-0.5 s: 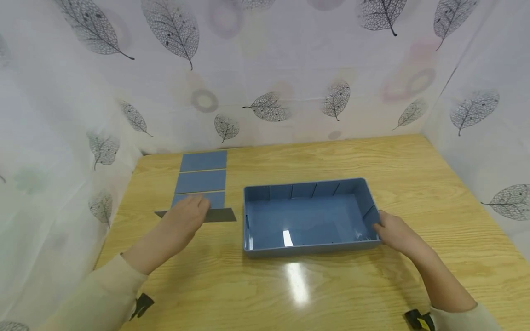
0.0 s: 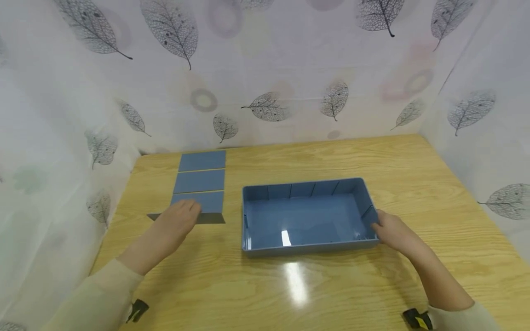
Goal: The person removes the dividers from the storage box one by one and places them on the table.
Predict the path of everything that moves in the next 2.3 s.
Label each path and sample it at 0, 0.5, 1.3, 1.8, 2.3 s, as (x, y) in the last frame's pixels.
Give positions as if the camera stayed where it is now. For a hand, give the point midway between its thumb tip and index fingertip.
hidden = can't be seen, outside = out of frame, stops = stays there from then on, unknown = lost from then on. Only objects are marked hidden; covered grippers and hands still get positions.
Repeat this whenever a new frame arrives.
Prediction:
blue plastic divider: (186, 219) (185, 222) (185, 226) (188, 231) (190, 233)
left hand: (191, 219) (187, 222) (187, 229) (191, 237) (192, 238)

